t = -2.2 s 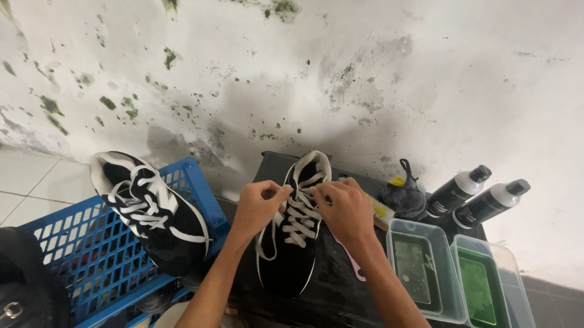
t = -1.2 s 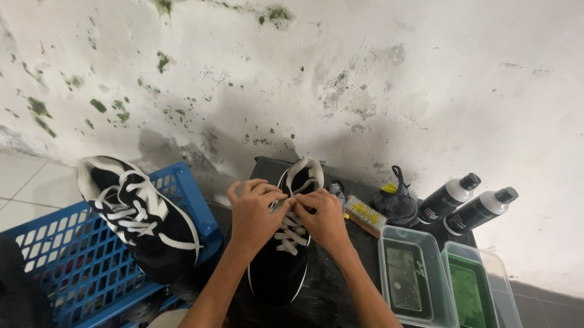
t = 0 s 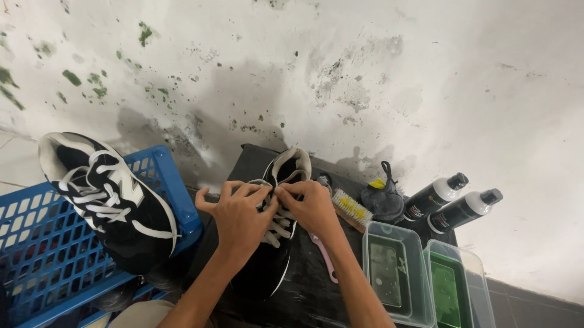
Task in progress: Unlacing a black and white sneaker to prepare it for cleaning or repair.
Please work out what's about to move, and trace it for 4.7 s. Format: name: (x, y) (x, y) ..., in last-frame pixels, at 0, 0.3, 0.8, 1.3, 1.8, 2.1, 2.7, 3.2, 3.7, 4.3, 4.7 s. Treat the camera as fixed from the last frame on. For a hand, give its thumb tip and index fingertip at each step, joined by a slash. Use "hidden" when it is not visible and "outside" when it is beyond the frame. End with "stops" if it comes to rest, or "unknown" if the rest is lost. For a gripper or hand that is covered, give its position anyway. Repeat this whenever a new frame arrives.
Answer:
right hand: (276, 189)/(275, 185) (274, 191)/(274, 184) (275, 188)/(274, 183) (284, 188)/(296, 208) (279, 187)/(275, 201) (277, 187)/(271, 193) (276, 190)/(274, 200) (275, 186)/(271, 197) stops

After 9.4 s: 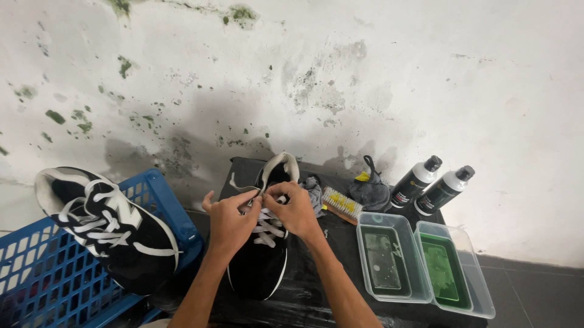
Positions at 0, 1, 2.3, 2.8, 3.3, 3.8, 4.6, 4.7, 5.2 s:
right hand: (261, 195)/(264, 194) (263, 194)/(263, 192) (267, 195)/(267, 195) (265, 190)/(265, 192) (269, 193)/(267, 196) (271, 195)/(273, 202) (268, 198)/(269, 200) (272, 199)/(271, 203) (263, 192)/(264, 196)

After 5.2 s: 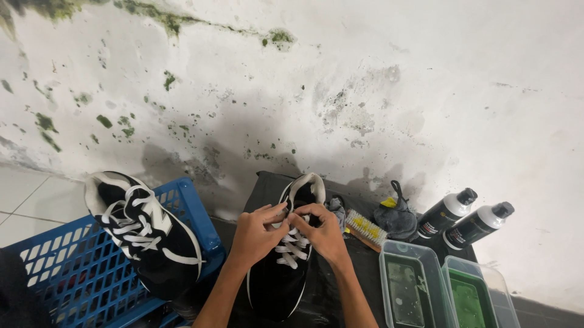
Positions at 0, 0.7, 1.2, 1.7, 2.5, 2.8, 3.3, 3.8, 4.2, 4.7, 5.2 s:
white shoelace: (292, 239) (292, 238) (291, 238) (292, 238) (292, 239) (292, 237) (296, 235) (299, 235) (302, 233) (303, 233) (312, 224)
left hand: (291, 220)/(288, 203) (288, 220)/(285, 204) (287, 220)/(285, 201) (289, 222)/(280, 192) (288, 220)/(276, 198) (286, 220)/(281, 204) (288, 221)/(288, 208) (290, 222)/(296, 208) (295, 231)/(298, 231) (290, 230)/(295, 230) (300, 232)/(304, 233)
right hand: (290, 212)/(291, 216) (291, 212)/(289, 217) (291, 214)/(289, 214) (293, 215)/(291, 217) (292, 214)/(290, 215) (296, 217)/(297, 221) (306, 215)/(307, 222) (324, 200)/(305, 195) (303, 223)/(304, 214) (315, 212)/(316, 223) (323, 201)/(311, 199)

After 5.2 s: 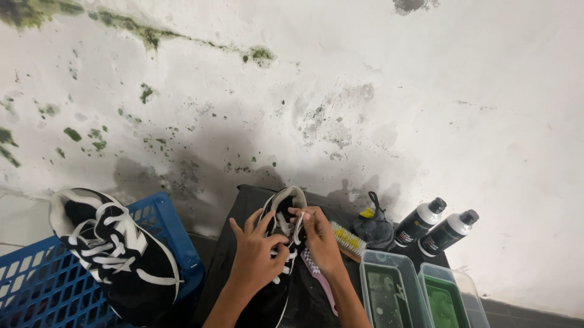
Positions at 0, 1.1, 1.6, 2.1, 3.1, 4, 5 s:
white shoelace: (295, 237) (296, 234) (296, 216) (311, 221) (292, 250) stops
left hand: (282, 245)/(287, 247) (286, 248)/(307, 222) (290, 245)/(295, 208) (291, 245)/(288, 244) (274, 232)/(286, 234) (293, 239)/(293, 245) (283, 236)/(281, 236)
right hand: (305, 213)/(292, 212) (295, 241)/(295, 233) (300, 217)/(293, 224) (340, 197)/(332, 199) (317, 229)/(310, 214) (303, 235)/(296, 232) (299, 236)/(292, 234)

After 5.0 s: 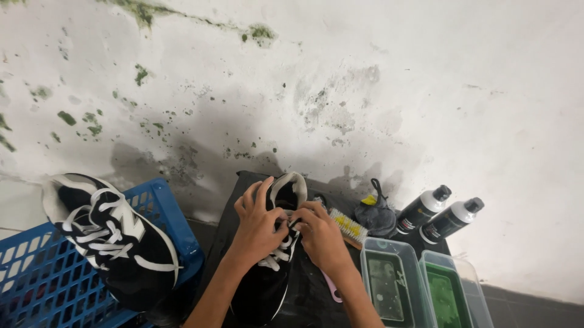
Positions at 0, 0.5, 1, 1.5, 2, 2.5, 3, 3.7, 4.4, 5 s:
left hand: (282, 223)/(280, 223) (287, 228)/(283, 226) (286, 233)/(292, 229) (287, 230)/(285, 237) (287, 229)/(294, 223) (286, 225)/(284, 222) (290, 230)/(292, 227) (291, 226)/(295, 219) (291, 226)/(291, 230) (290, 228)/(294, 225)
right hand: (298, 222)/(291, 220) (301, 226)/(292, 222) (305, 225)/(295, 223) (308, 228)/(296, 225) stops

